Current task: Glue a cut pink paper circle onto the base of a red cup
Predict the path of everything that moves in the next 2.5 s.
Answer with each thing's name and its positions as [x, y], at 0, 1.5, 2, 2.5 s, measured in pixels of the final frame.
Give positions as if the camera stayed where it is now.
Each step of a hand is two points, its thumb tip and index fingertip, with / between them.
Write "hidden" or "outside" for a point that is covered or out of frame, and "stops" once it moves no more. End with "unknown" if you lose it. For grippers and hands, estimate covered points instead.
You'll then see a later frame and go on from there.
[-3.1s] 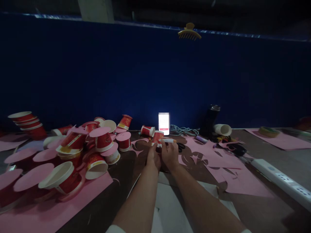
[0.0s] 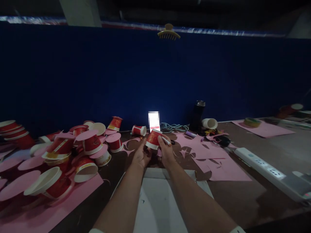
left hand: [146, 139]/[150, 138] [152, 142]/[149, 144] stops
right hand: [160, 137]/[162, 135] [156, 141]/[154, 137] stops

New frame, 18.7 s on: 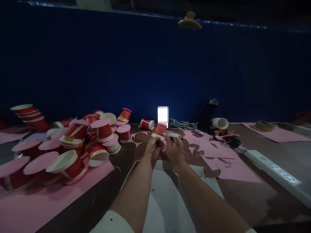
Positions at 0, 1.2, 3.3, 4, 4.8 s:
white glue pen: [173, 135] [179, 136] hidden [183, 133] [179, 134]
left hand: [160, 138]/[158, 138] [161, 138]/[159, 136] [149, 130]/[143, 130] [167, 139]/[168, 136] [166, 138]/[167, 136]
right hand: [167, 135]/[165, 134] [175, 132]/[173, 140] unknown

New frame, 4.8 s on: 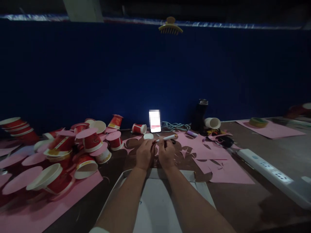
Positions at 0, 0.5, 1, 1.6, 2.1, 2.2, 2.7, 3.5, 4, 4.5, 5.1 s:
red paper cup: [149, 138] [149, 138] [149, 138] [149, 138] [149, 138] [148, 141] [148, 141] [148, 140] [146, 139] [148, 137] [154, 133]
white glue pen: [168, 138] [166, 138] [164, 138] [167, 136] [168, 139] [166, 138] [160, 141] [159, 144] [156, 143] hidden hidden
left hand: [155, 143]/[156, 141] [155, 144]/[156, 144] [153, 144]/[154, 144] [157, 145]/[157, 143] [147, 139]/[139, 133] [150, 140]/[139, 132] [153, 143]/[142, 134] [152, 144]/[143, 134] [150, 142]/[140, 133] [150, 139]/[140, 131] [142, 136]/[140, 134]
right hand: [162, 138]/[160, 139] [159, 138]/[158, 141] [156, 139]/[156, 141] [160, 138]/[159, 142] [163, 139]/[161, 145] [161, 139]/[160, 145] [158, 143]/[162, 145] [156, 145]/[161, 147] [157, 144]/[159, 145] [159, 139]/[156, 143] [159, 139]/[160, 142]

